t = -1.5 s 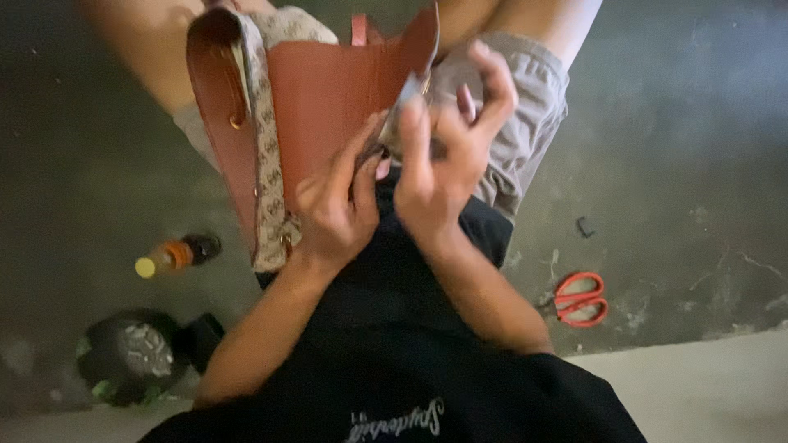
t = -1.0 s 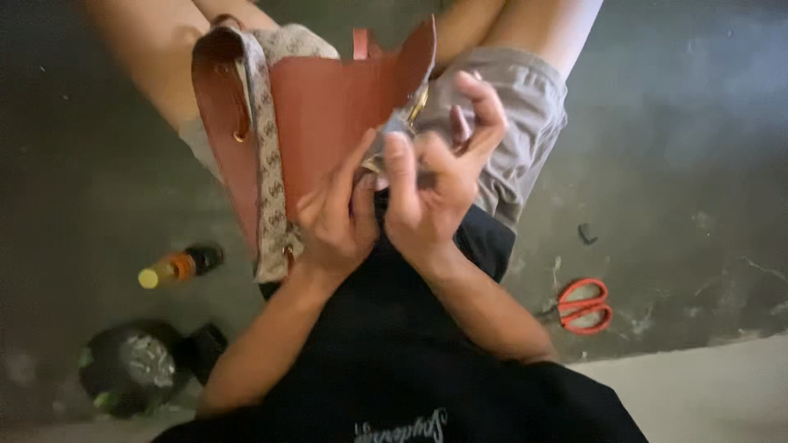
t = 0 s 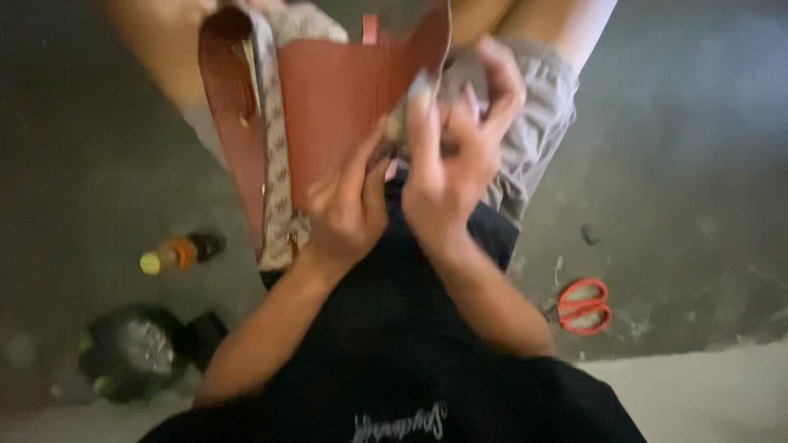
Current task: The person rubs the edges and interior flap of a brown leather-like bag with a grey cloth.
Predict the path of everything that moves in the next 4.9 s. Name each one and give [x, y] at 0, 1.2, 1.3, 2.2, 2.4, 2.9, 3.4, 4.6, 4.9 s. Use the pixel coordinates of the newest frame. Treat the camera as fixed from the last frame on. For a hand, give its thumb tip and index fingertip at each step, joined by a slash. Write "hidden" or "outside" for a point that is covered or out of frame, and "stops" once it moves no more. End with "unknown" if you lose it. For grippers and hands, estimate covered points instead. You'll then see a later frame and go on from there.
brown leather-like bag with patterned sides: [310, 121] [301, 102] [306, 129] [303, 111] [305, 110] [303, 113] [300, 109] [292, 132] [292, 108]
small folded grey cloth: [412, 101] [410, 71] [411, 107] [444, 87] [429, 101] [410, 111] [409, 105] [406, 139] [410, 120]
left hand: [378, 159]/[380, 118] [373, 161]/[369, 122] [371, 161]/[372, 121] [360, 168]/[357, 126] [358, 171]/[359, 132] [360, 168]/[367, 132] [370, 167]/[368, 132] [359, 189]/[364, 142] [369, 179]/[366, 139]
right hand: [422, 90]/[423, 135] [419, 94]/[420, 127] [424, 89]/[417, 114] [462, 94]/[453, 135] [448, 106]/[432, 134] [425, 103]/[420, 149] [411, 105]/[427, 157] [416, 114]/[422, 157] [417, 115]/[428, 149]

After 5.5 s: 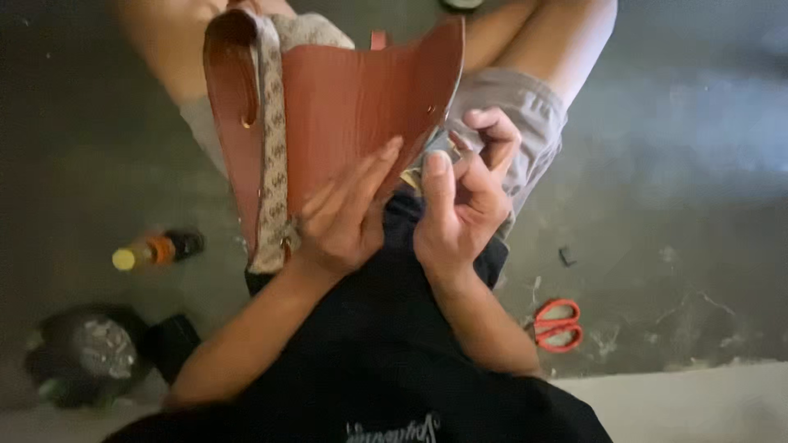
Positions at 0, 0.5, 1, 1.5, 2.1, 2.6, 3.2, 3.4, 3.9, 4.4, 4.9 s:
brown leather-like bag with patterned sides: [318, 129] [314, 113] [312, 127] [313, 128] [311, 119] [308, 132] [290, 118] [283, 116] [297, 94] [425, 130] [460, 134]
small folded grey cloth: [428, 153] [431, 120] [432, 123] [440, 129] [441, 162] [448, 149] [496, 148] [482, 156] [426, 160] [570, 217] [583, 234]
left hand: [377, 184]/[389, 143] [381, 174]/[394, 142] [389, 174]/[395, 141] [385, 176]/[396, 147] [379, 186]/[409, 154] [386, 197]/[412, 163] [352, 201]/[387, 145] [346, 205]/[371, 139] [367, 153]/[355, 106] [555, 164]/[551, 151] [586, 207]/[591, 179]
right hand: [445, 133]/[438, 157] [435, 134]/[436, 172] [438, 119]/[436, 162] [448, 130]/[445, 175] [446, 142]/[453, 188] [460, 153]/[472, 192] [515, 141]/[504, 167] [492, 152]/[466, 162] [419, 166]/[444, 175] [589, 224]/[607, 184] [589, 233]/[549, 227]

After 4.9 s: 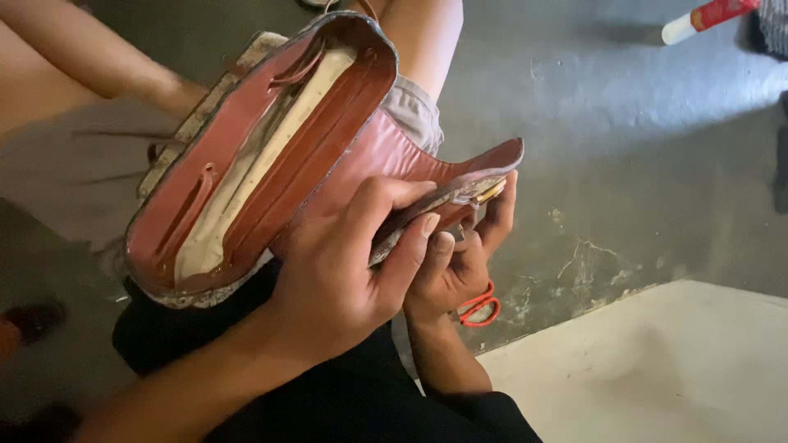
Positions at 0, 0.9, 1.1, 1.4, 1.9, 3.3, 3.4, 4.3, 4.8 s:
brown leather-like bag with patterned sides: [302, 160] [241, 137] [238, 141] [241, 143] [233, 147] [182, 145] [168, 145] [18, 109] outside
small folded grey cloth: [453, 234] [423, 192] [413, 206] [400, 195] [420, 178] [440, 112] [427, 94] outside outside
left hand: [427, 221]/[430, 191] [321, 194]/[386, 131] [320, 206]/[382, 135] [342, 201]/[375, 150] [343, 203]/[364, 162] [260, 203]/[284, 138] [247, 192]/[272, 131] outside/[24, 156] [264, 190]/outside
right hand: [453, 235]/[426, 230] [431, 191]/[414, 214] [418, 216]/[401, 226] [401, 194]/[398, 224] [438, 174]/[420, 214] [467, 113]/[442, 151] [450, 99]/[427, 114] outside outside

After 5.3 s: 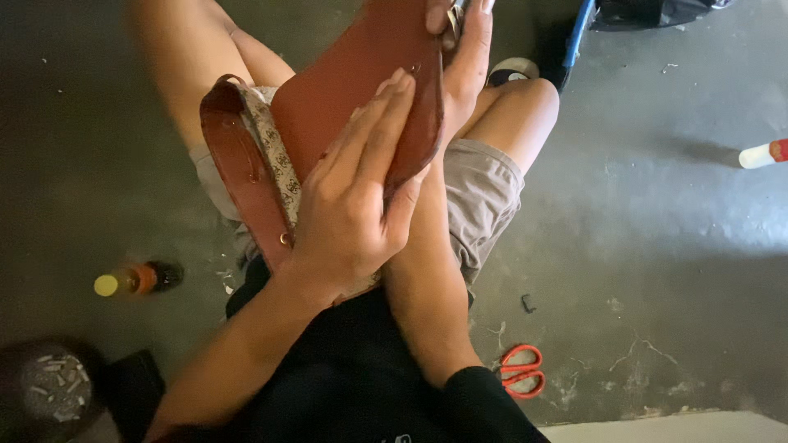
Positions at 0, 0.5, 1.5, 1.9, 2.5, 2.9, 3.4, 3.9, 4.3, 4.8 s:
brown leather-like bag with patterned sides: [318, 135] [312, 133] [292, 144] [288, 146] [289, 142] [288, 142] [286, 139] [297, 140] stops
small folded grey cloth: [454, 22] [457, 25] [466, 123] [451, 132] [448, 142] [447, 143] [443, 147] [432, 176] [420, 201] [442, 163]
left hand: [412, 156]/[408, 88] [395, 171]/[389, 98] [380, 167]/[381, 102] [362, 209]/[375, 130] [360, 205]/[359, 130] [362, 205]/[357, 131] [353, 184]/[372, 121] [379, 189]/[405, 129] [381, 181]/[402, 127] [382, 182]/[410, 136]
right hand: [471, 16]/[442, 34] [435, 26]/[449, 9] [481, 117]/[458, 167] [465, 120]/[445, 172] [463, 129]/[437, 180] [462, 129]/[434, 182] [466, 136]/[429, 199] [447, 169]/[438, 188] [445, 178]/[433, 222] [462, 162]/[448, 209]

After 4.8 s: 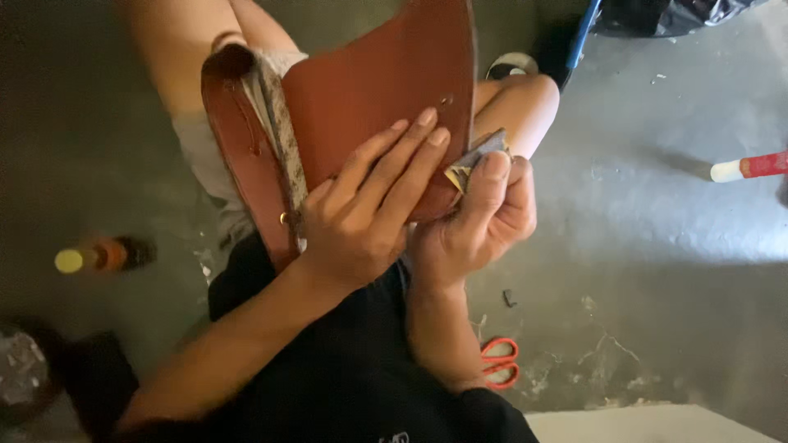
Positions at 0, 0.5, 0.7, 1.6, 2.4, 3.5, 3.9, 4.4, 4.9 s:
small folded grey cloth: [475, 160] [437, 225] [444, 201] [469, 152] [464, 143] [463, 146] [466, 193] [456, 152] [460, 143]
left hand: [413, 175]/[443, 128] [461, 223]/[440, 117] [435, 190]/[441, 125] [420, 169]/[443, 124] [420, 163]/[441, 122] [381, 175]/[436, 127] [380, 174]/[433, 122] [398, 176]/[436, 128] [388, 178]/[428, 125]
right hand: [500, 161]/[475, 208] [464, 231]/[432, 231] [474, 197]/[449, 224] [492, 156]/[465, 200] [492, 143]/[470, 193] [490, 140]/[471, 195] [495, 183]/[471, 213] [488, 151]/[457, 200] [486, 149]/[458, 192]

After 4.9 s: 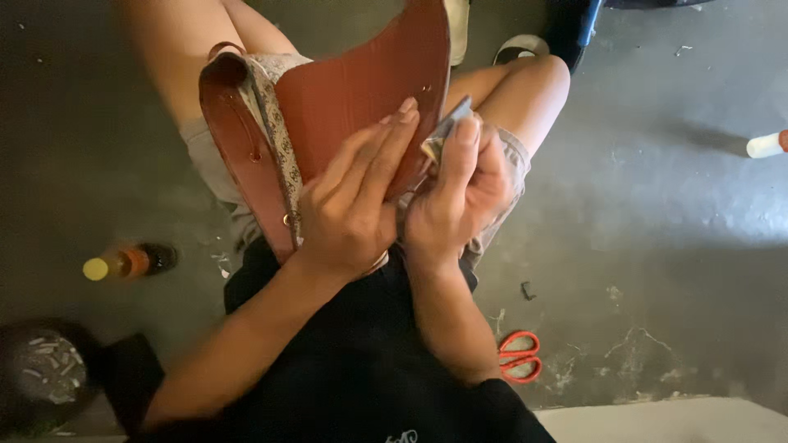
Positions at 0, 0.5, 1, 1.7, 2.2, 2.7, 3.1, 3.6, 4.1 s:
brown leather-like bag with patterned sides: [314, 128] [315, 127] [315, 127] [317, 119] [318, 122] [320, 124] [323, 128] [327, 117] [324, 125]
small folded grey cloth: [446, 129] [459, 102] [429, 161] [442, 131] [415, 163] [423, 145] [460, 115] [436, 129] [420, 151]
left hand: [372, 170]/[410, 112] [380, 180]/[412, 115] [370, 176]/[412, 117] [383, 171]/[412, 115] [387, 153]/[407, 107] [394, 155]/[407, 106] [390, 158]/[413, 111] [408, 145]/[416, 101] [413, 152]/[420, 103]
right hand: [472, 134]/[448, 181] [488, 108]/[460, 145] [460, 135]/[451, 189] [461, 127]/[443, 185] [449, 136]/[442, 197] [453, 122]/[448, 185] [493, 105]/[468, 165] [460, 120]/[448, 178] [445, 138]/[442, 186]

